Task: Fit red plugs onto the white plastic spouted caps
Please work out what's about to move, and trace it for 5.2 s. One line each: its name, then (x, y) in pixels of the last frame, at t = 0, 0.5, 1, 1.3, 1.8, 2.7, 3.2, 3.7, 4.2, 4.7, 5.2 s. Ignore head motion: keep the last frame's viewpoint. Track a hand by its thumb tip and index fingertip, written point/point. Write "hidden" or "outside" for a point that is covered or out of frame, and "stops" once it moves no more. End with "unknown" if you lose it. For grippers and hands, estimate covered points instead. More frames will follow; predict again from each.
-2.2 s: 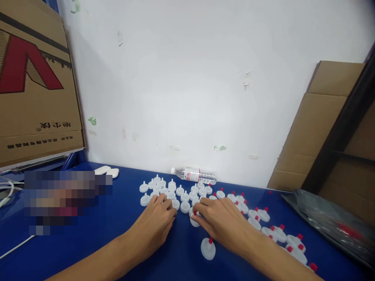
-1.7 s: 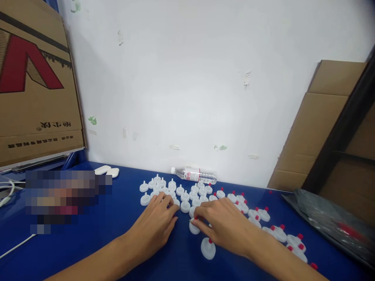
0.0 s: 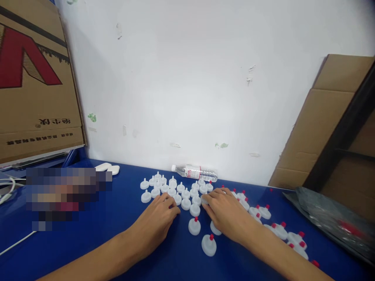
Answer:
left hand: (170, 212)/(179, 216) (176, 213)/(181, 217) (178, 214)/(183, 218) (179, 217)/(185, 220) (180, 219)/(188, 214) (180, 222)/(186, 219) (180, 222)/(185, 221) (182, 227)/(192, 212) (183, 231)/(192, 213) (184, 227)/(193, 213) (184, 226)/(194, 216)

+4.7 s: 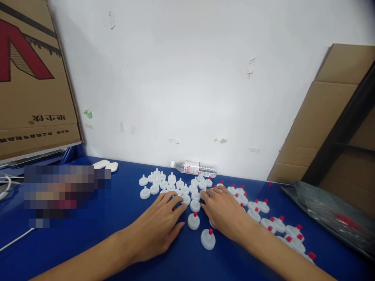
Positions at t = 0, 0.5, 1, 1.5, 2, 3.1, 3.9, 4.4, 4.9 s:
white spouted cap: hidden hidden hidden hidden hidden hidden (197, 193) (192, 199) (190, 202)
left hand: (183, 222)/(192, 209) (183, 221)/(192, 212) (182, 222)/(191, 209) (183, 222)/(190, 212) (182, 222)/(191, 214) (180, 217)/(189, 209) (174, 207)/(176, 213) (183, 204)/(186, 203) (182, 200)/(183, 201)
right hand: (204, 203)/(204, 201) (204, 203)/(203, 201) (204, 203)/(203, 201) (204, 203)/(203, 200) (205, 204)/(204, 203) (210, 204)/(204, 201) (202, 200)/(192, 190) (198, 204)/(187, 193) (198, 207)/(184, 200)

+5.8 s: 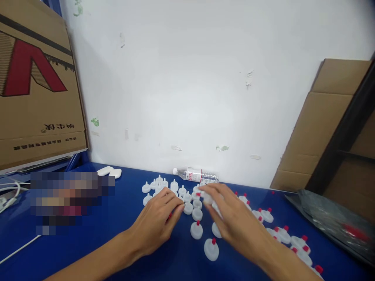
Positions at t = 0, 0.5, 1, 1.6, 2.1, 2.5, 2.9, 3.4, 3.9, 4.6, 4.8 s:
white spouted cap: (196, 231) (197, 230) (204, 236) hidden hidden hidden hidden hidden hidden hidden hidden
white spouted cap with red plug: (212, 250) (212, 250) (212, 250) (221, 246) hidden hidden hidden hidden hidden hidden hidden
white spouted cap: (207, 197) (216, 204) hidden hidden hidden hidden hidden hidden hidden hidden hidden
white spouted cap: (197, 214) (197, 214) (197, 214) (196, 219) (192, 233) (190, 239) (192, 240) (192, 240) (192, 236) (200, 228) (201, 229)
small red plug: (198, 194) (211, 201) hidden hidden hidden hidden hidden hidden hidden hidden hidden
left hand: (182, 205)/(185, 213) (192, 232)/(205, 221) (188, 226)/(204, 208) (175, 228)/(203, 206) (178, 216)/(183, 214) (173, 232)/(175, 241) (192, 224)/(203, 226) (198, 235)/(201, 237) (194, 228)/(197, 234) (190, 227)/(195, 229) (189, 225)/(193, 236)
right hand: (210, 203)/(199, 192) (212, 204)/(211, 203) (211, 205)/(209, 204) (204, 227)/(205, 231) (194, 245)/(192, 225) (194, 248)/(190, 239) (194, 247)/(191, 243) (193, 245)/(198, 242) (193, 243)/(194, 234) (196, 240)/(188, 209) (194, 239)/(189, 211)

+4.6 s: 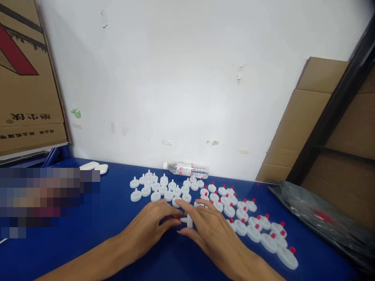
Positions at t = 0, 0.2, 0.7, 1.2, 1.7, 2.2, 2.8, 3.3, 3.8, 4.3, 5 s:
white spouted cap: (188, 221) (189, 222) (183, 231) (184, 229) (185, 228) hidden hidden hidden hidden hidden hidden
white spouted cap: hidden hidden hidden hidden hidden hidden hidden (198, 179) (190, 201) (189, 208) (190, 208)
left hand: (179, 221)/(184, 222) (177, 219)/(181, 229) (177, 224)/(177, 243) (175, 225)/(171, 248) (183, 219)/(169, 237) (179, 210)/(173, 230) (196, 182)/(197, 181) (197, 176)/(196, 178) (181, 204)/(188, 202) (165, 206)/(162, 208) (177, 206)/(190, 205)
right hand: (184, 232)/(176, 203) (182, 231)/(176, 205) (176, 244)/(173, 215) (173, 248)/(171, 220) (178, 230)/(177, 222) (185, 223)/(184, 224) (176, 238)/(180, 234) (185, 218)/(189, 218) (186, 215)/(191, 192) (188, 214)/(186, 202) (190, 213)/(186, 199)

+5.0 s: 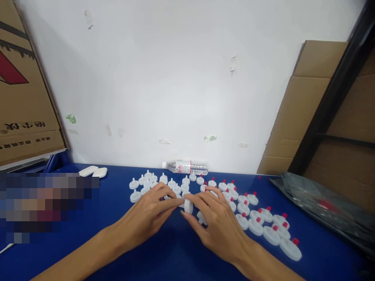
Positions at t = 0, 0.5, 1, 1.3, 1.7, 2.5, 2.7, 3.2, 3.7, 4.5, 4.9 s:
white spouted cap: (187, 206) (188, 205) (187, 205) (175, 212) (183, 224) (186, 226) stops
white spouted cap: (193, 177) (193, 177) (193, 177) (193, 177) (193, 177) (193, 177) (193, 176) (197, 171) (195, 202) (192, 207) (189, 212)
small red plug: hidden (177, 203) (177, 201) (180, 208) (184, 216) (188, 217) (188, 217) (188, 217) (188, 217) (188, 217) hidden
left hand: (175, 205)/(187, 203) (176, 203)/(186, 202) (178, 201)/(183, 210) (175, 202)/(173, 211) (182, 220)/(184, 224) (187, 173)/(188, 175) (198, 172)/(198, 165) (197, 165)/(196, 169) (168, 208)/(163, 210) (157, 223)/(158, 222) (156, 221)/(155, 225)
right hand: (188, 211)/(183, 197) (187, 213)/(184, 197) (183, 218)/(181, 195) (191, 230)/(190, 218) (191, 210)/(194, 212) (197, 211)/(193, 213) (195, 209)/(195, 212) (205, 186)/(204, 176) (191, 203)/(187, 196) (188, 212)/(184, 205) (186, 217)/(181, 209)

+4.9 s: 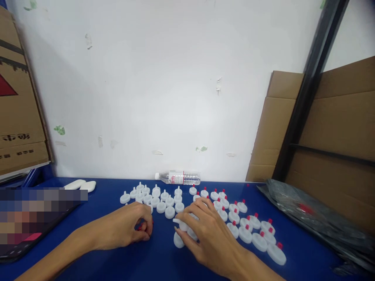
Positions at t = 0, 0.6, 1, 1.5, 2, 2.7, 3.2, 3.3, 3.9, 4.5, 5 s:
white spouted cap: (183, 224) (181, 229) (181, 228) (181, 231) (179, 231) (177, 236) (166, 266) (161, 267) hidden hidden hidden
small red plug: hidden hidden (171, 219) (173, 221) (171, 227) (167, 232) (158, 270) (160, 258) hidden hidden hidden
left hand: (149, 236)/(148, 241) (167, 209)/(167, 214) (174, 217)/(173, 221) (175, 219)/(174, 224) (165, 226)/(166, 240) (161, 221)/(163, 236) (159, 221)/(164, 232) (159, 221)/(163, 232) (160, 223)/(164, 234) (162, 215)/(167, 220) (156, 239)/(145, 247)
right hand: (180, 229)/(175, 222) (178, 236)/(172, 220) (175, 237)/(179, 228) (175, 236)/(179, 228) (176, 237)/(173, 229) (171, 240)/(169, 235) (152, 272)/(161, 262) (158, 262)/(160, 255) (177, 231)/(173, 227) (189, 214)/(186, 199) (183, 227)/(178, 216)

